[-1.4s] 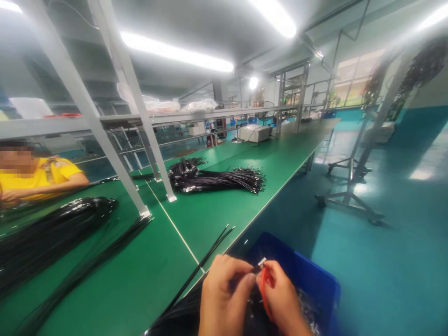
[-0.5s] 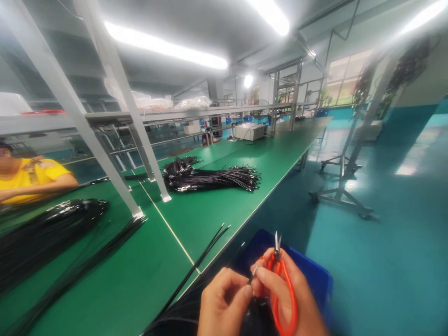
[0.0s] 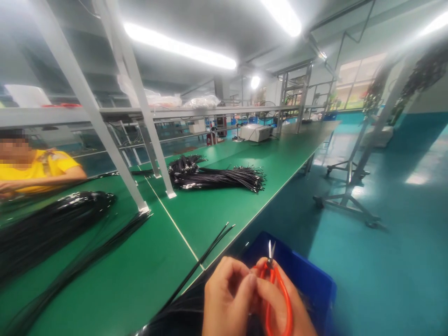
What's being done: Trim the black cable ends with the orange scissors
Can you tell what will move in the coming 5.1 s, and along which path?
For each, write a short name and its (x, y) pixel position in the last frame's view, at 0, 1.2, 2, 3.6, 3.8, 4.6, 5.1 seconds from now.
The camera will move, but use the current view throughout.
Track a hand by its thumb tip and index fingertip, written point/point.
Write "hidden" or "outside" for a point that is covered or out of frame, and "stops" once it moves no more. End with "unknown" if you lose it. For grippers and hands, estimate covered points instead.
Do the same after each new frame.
orange-handled scissors: (276, 287) (270, 284) (259, 289) hidden (256, 299) (275, 283) (262, 280)
black cable: (252, 273) (241, 272) (240, 268) (236, 265) (239, 266) (244, 264) (242, 270)
left hand: (286, 273)/(281, 283) (274, 283)/(273, 287) (275, 276)/(269, 287) (267, 269)/(266, 272) (269, 272)/(268, 277) (275, 269)/(273, 275) (274, 272)/(273, 281)
right hand: (283, 272)/(288, 269) (283, 266)/(283, 269) (276, 270)/(278, 268) unknown

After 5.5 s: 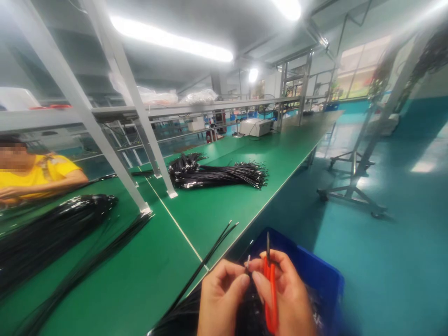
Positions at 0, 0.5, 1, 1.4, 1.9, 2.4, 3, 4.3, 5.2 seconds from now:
orange-handled scissors: (270, 280) (262, 279) (281, 301) (276, 301) (273, 300) (282, 299) (263, 287) (294, 303) (303, 260)
black cable: (247, 270) (252, 272) (241, 272) (241, 274) (243, 272) (243, 274) (252, 278) (245, 272) hidden
black cable: (202, 262) (202, 262) (202, 262) (202, 262) (202, 262) (202, 262) (202, 262) (202, 262) (214, 245)
left hand: (279, 275)/(276, 280) (279, 276)/(282, 288) (273, 273)/(270, 279) (275, 275)/(271, 281) (274, 275)/(270, 282) (275, 274)/(271, 281) (280, 278)/(285, 289) (273, 273)/(274, 278) (239, 251)/(243, 253)
right hand: (282, 267)/(293, 258) (289, 274)/(287, 264) (309, 307)/(293, 300) (304, 300)/(286, 299) (287, 306)/(288, 304) (301, 305)/(294, 297) (290, 274)/(289, 271) (309, 320)/(306, 301) (312, 239)/(313, 240)

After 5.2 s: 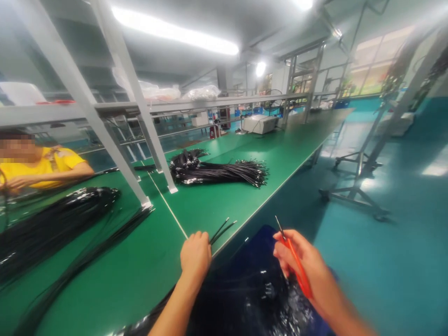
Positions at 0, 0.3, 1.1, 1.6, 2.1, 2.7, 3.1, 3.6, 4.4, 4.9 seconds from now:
orange-handled scissors: (295, 259) (289, 255) (277, 266) (263, 273) (268, 273) (266, 268) (262, 268) (263, 268) (248, 275) (248, 281)
black cable: (212, 240) (221, 228) (253, 263) (244, 262) (240, 266) (240, 258) (235, 261) (235, 262) (236, 263) (225, 253)
left hand: (236, 247)/(239, 248) (250, 240)/(252, 235) (283, 273)/(280, 280) (275, 259)/(273, 271) (272, 258)/(268, 268) (258, 259)/(265, 255) (269, 271)/(268, 277) (265, 268)/(260, 277) (266, 266)/(260, 278) (256, 257)/(253, 264)
right hand: (304, 239)/(306, 239) (298, 245)/(304, 243) (285, 253)/(293, 248) (274, 259)/(280, 256) (276, 261)/(279, 257) (275, 256)/(277, 250) (272, 254)/(275, 253) (271, 252)/(279, 249) (273, 265)/(269, 264) unknown

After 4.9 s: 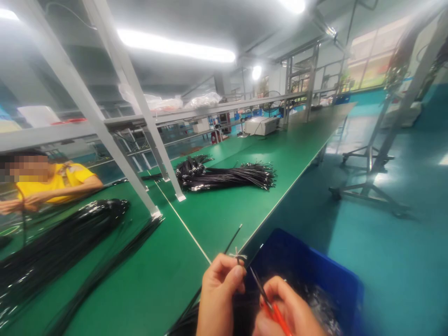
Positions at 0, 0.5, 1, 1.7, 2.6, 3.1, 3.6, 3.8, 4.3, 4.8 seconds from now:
orange-handled scissors: (267, 292) (267, 298) (273, 297) (274, 297) (279, 283) (299, 282) (302, 285) (303, 282) (294, 283) (311, 282)
black cable: (241, 262) (249, 267) (248, 266) (255, 270) (260, 279) (266, 279) (274, 285) (273, 283) (277, 286) (272, 280)
left hand: (273, 265)/(271, 273) (282, 276)/(277, 280) (283, 274)/(278, 276) (287, 277)/(285, 281) (294, 281)/(288, 296) (291, 282)/(297, 286) (295, 285)/(299, 299) (294, 286)/(298, 298) (295, 283)/(301, 301) (294, 277)/(299, 297)

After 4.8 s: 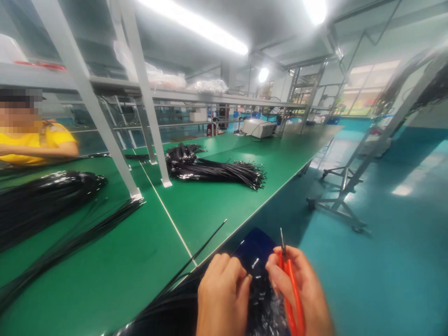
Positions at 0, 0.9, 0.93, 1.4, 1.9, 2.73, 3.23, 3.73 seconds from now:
orange-handled scissors: (288, 278) (292, 273) (292, 272) (273, 272) (292, 280) (266, 286) (280, 280) (264, 278)
black cable: (193, 259) (224, 228) (226, 227) (249, 265) (260, 290) (240, 277) (248, 279) (231, 270)
left hand: (271, 271)/(273, 290) (256, 224)/(252, 219) (257, 225)/(254, 220) (280, 274)/(275, 280) (283, 284)/(277, 287) (276, 271)/(270, 272) (276, 267)/(268, 269) (263, 263)/(259, 265)
right hand: (298, 260)/(306, 251) (301, 253)/(308, 247) (300, 253)/(307, 247) (284, 260)/(292, 249) (287, 266)/(292, 256) (273, 281)/(278, 273) (274, 278)/(281, 267) (278, 263)/(280, 261)

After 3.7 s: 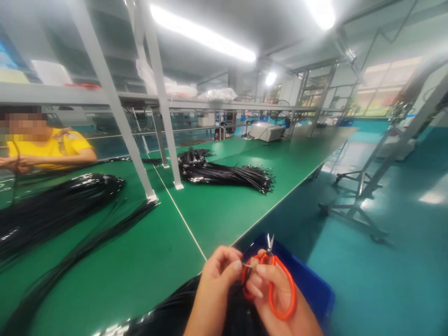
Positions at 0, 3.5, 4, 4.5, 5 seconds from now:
orange-handled scissors: (275, 276) (262, 292) (283, 284) (270, 280) (280, 280)
black cable: (245, 267) (246, 262) (251, 264) (253, 272) (251, 269)
left hand: (274, 263)/(270, 265) (273, 270)/(275, 280) (280, 272)/(279, 282) (284, 278)/(276, 294) (284, 278)/(273, 287)
right hand: (289, 263)/(290, 261) (272, 297)/(279, 295) (291, 281)/(303, 270) (283, 270)/(292, 262) (292, 269)/(300, 261)

